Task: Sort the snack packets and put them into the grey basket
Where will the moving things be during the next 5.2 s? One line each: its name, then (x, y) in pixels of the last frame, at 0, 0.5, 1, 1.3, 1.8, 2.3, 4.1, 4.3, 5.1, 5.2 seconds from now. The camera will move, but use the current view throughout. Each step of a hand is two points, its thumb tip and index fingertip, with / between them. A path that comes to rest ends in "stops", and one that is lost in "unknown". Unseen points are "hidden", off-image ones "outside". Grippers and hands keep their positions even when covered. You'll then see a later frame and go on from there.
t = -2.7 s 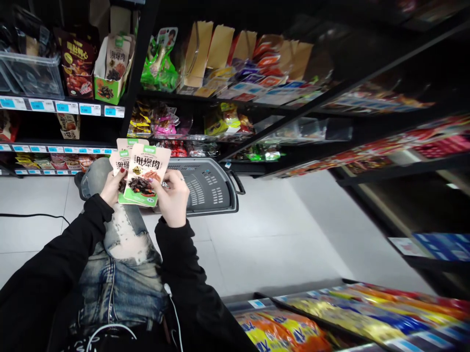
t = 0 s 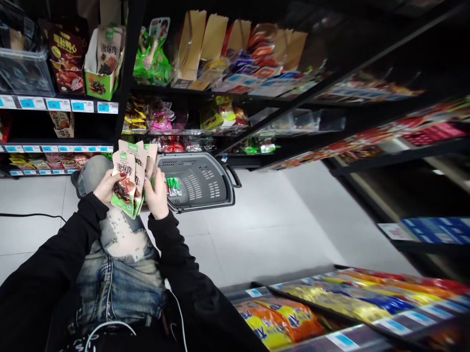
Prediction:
bunch of beige and green snack packets: (133, 177) (131, 171) (133, 172) (137, 170) (140, 170) (140, 168) (140, 175) (147, 175) (141, 176) (128, 174)
left hand: (128, 174)/(125, 171) (128, 171)/(126, 171) (129, 170)/(129, 168) (126, 169)/(131, 166) (133, 173)/(133, 167) (131, 171)/(128, 165) (130, 178)/(128, 170) (131, 178)/(130, 171) (133, 183)/(133, 175) (122, 185)/(122, 176)
right hand: (144, 176)/(145, 172) (125, 184)/(144, 171) (134, 181)/(148, 171) (148, 173)/(151, 178) (154, 170)/(155, 167) (163, 171)/(164, 170) (165, 161)/(153, 166) (173, 162)/(153, 160) (162, 168)/(153, 163) (150, 170)/(140, 166)

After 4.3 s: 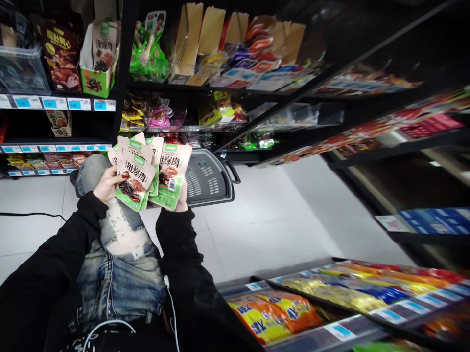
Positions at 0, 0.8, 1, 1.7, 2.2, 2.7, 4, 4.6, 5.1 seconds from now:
bunch of beige and green snack packets: (145, 173) (139, 174) (126, 173) (103, 184) (111, 181) (102, 182) (115, 186) stops
left hand: (129, 176)/(128, 169) (131, 181)/(131, 173) (119, 183)/(120, 175) (104, 194)/(99, 185) (98, 182)/(102, 182) (104, 184)/(103, 178) (107, 192)/(101, 183) (112, 193)/(105, 184) (112, 191)/(115, 182)
right hand: (170, 159)/(150, 158) (159, 165)/(151, 161) (147, 168)/(137, 164) (113, 181)/(114, 167) (122, 179)/(122, 175) (158, 170)/(151, 168) (132, 171)/(124, 171) unknown

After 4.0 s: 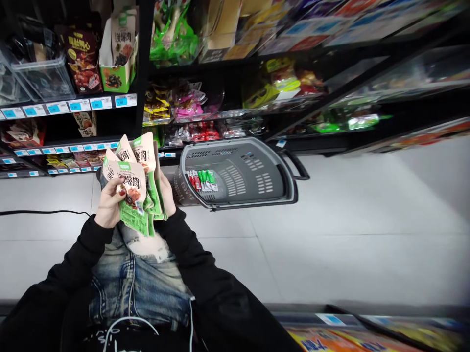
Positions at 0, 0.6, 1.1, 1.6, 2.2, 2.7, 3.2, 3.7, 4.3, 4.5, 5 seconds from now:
left hand: (126, 190)/(121, 181) (132, 190)/(125, 182) (132, 189)/(136, 179) (130, 187)/(112, 159) (128, 183)/(122, 161) (134, 188)/(132, 169) (133, 191)/(131, 175) (132, 184)/(131, 171) (122, 176)/(129, 168) (128, 180)/(128, 169) (131, 184)/(129, 171)

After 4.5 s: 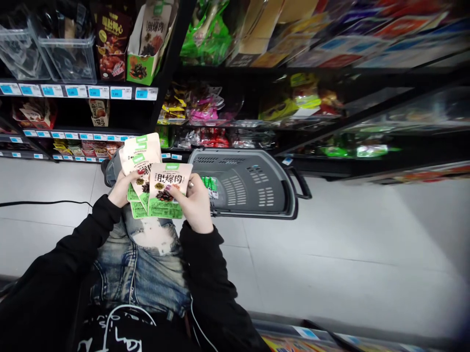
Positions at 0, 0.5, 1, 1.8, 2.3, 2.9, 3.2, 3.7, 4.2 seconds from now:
bunch of beige and green snack packets: (149, 178) (146, 175) (151, 176) (149, 173) (146, 173) (144, 172) (138, 180) (136, 177) (160, 163)
left hand: (143, 170)/(143, 160) (145, 174)/(144, 162) (147, 174)/(142, 159) (151, 174)/(135, 152) (149, 174)/(134, 154) unknown
right hand: (167, 185)/(177, 183) (207, 172)/(211, 172) (173, 185)/(185, 183) (165, 187)/(181, 178) (166, 193)/(171, 187) (185, 191)/(190, 184) (187, 187)/(191, 180) (198, 186)/(201, 181) (173, 168)/(174, 169)

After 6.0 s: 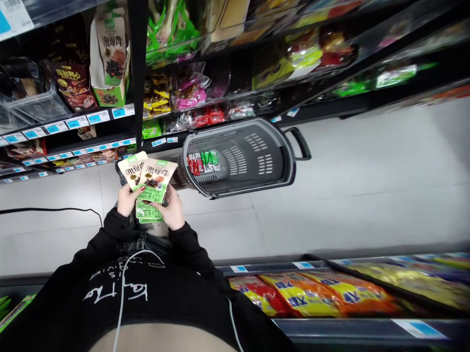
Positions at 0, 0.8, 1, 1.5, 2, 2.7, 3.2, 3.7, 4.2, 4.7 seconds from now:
bunch of beige and green snack packets: (148, 182) (134, 191) (134, 193) (135, 194) (133, 195) (131, 192) (134, 181) (145, 184) (147, 180) (130, 176)
left hand: (143, 187)/(142, 184) (107, 197)/(102, 192) (115, 206)/(112, 202) (131, 212)/(123, 199) (118, 210)/(114, 203) (106, 198)/(103, 194) (121, 197)/(115, 185) (127, 206)/(129, 191) (138, 211)/(138, 194) (121, 185)/(114, 176)
right hand: (151, 203)/(164, 183) (153, 202)/(159, 187) (150, 201)/(157, 190) (142, 203)/(153, 193) (152, 201)/(155, 193) (169, 202)/(166, 199) (153, 188)/(153, 184) (164, 194)/(166, 194) (149, 201)/(156, 200) (154, 193)/(160, 189)

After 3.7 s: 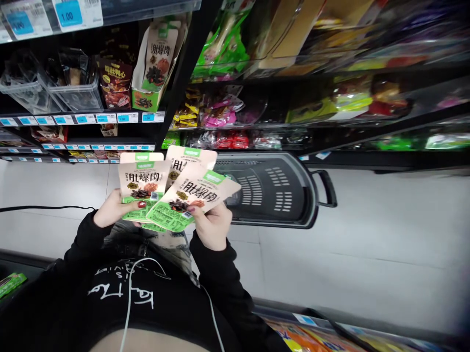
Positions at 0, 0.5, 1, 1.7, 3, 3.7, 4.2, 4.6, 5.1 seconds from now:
bunch of beige and green snack packets: (167, 189) (171, 185) (154, 177) (128, 164) (150, 187) (147, 184) (147, 185) (148, 184) (140, 184)
left hand: (145, 206)/(148, 192) (156, 213)/(158, 197) (143, 184)/(137, 174) (130, 181)/(125, 174) (142, 188)/(139, 184) (142, 190)/(140, 183) (144, 190)/(141, 184) (144, 188)/(141, 180) (128, 182)/(125, 175)
right hand: (187, 203)/(186, 203) (169, 206)/(175, 207) (175, 199)/(183, 197) (180, 195)/(186, 194) (188, 214)/(191, 206) (164, 203)/(171, 200) (184, 197)/(187, 198) unknown

